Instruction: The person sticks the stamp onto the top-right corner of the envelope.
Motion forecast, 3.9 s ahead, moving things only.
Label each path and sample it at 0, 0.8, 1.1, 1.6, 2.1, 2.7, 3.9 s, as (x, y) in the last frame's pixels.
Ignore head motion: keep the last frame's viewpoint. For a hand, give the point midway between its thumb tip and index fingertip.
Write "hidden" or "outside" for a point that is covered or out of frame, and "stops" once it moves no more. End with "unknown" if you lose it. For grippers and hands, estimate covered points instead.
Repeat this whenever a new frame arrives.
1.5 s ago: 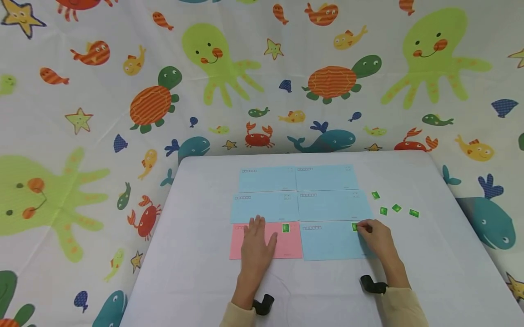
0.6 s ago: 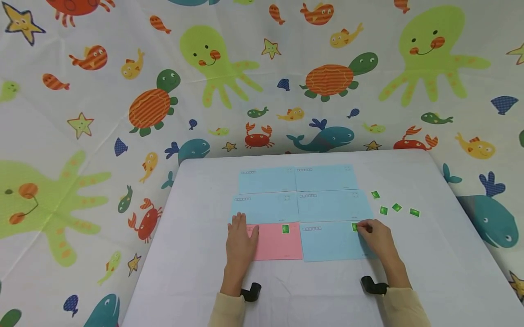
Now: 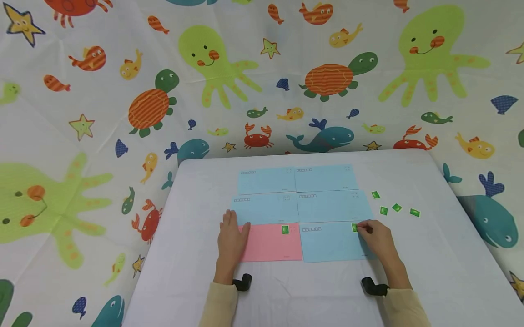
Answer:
right hand: (357, 231) (356, 232) (357, 231) (356, 231) (360, 226) (372, 220) (386, 211)

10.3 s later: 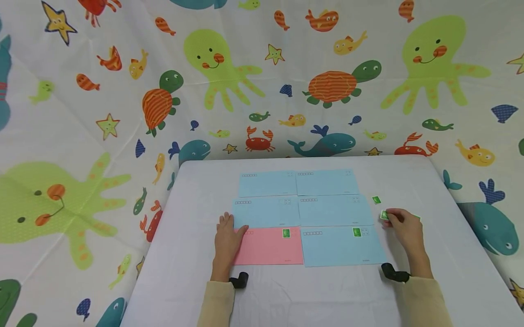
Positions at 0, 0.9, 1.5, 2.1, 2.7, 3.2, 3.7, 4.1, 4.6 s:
green postage stamp: (385, 215) (381, 210) (373, 205) (362, 198) (352, 195) (346, 195) (339, 193) (333, 194) (325, 193)
right hand: (386, 215) (383, 209) (375, 206) (363, 200) (352, 198) (345, 196) (339, 194) (333, 193) (324, 192)

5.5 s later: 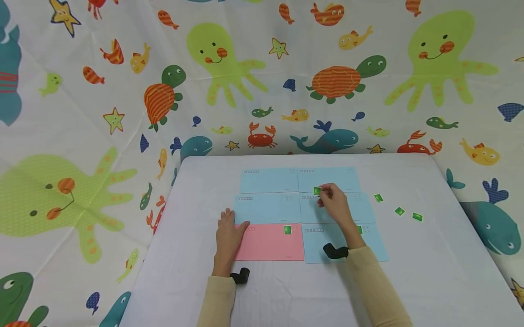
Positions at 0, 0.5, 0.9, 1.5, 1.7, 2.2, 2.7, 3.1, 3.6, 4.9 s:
green postage stamp: (318, 192) (310, 193) (305, 193) (299, 188) (299, 187) (296, 186) (292, 189) (289, 192) stops
right hand: (316, 191) (309, 192) (303, 192) (297, 188) (296, 188) (294, 187) (290, 190) (288, 191) (287, 192) (283, 194)

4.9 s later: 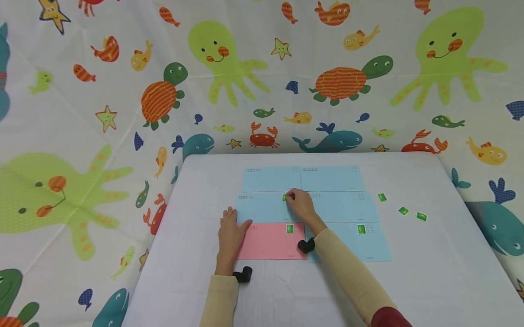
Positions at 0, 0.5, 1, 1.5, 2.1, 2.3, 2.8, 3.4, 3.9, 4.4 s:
right hand: (282, 197) (281, 199) (281, 199) (282, 198) (286, 195) (287, 195) (291, 192) (298, 190) (306, 188) (315, 188)

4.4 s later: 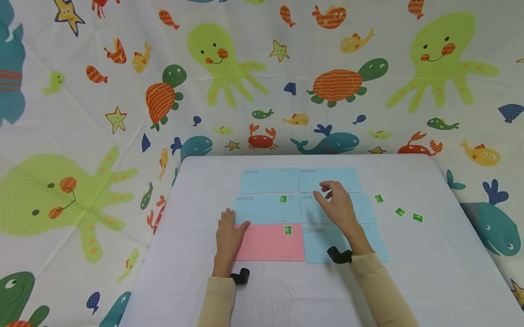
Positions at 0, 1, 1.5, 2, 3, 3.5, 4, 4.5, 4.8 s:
right hand: (313, 189) (334, 189) (341, 188) (353, 183) (364, 184) (364, 187) (366, 187) (371, 189) (381, 189)

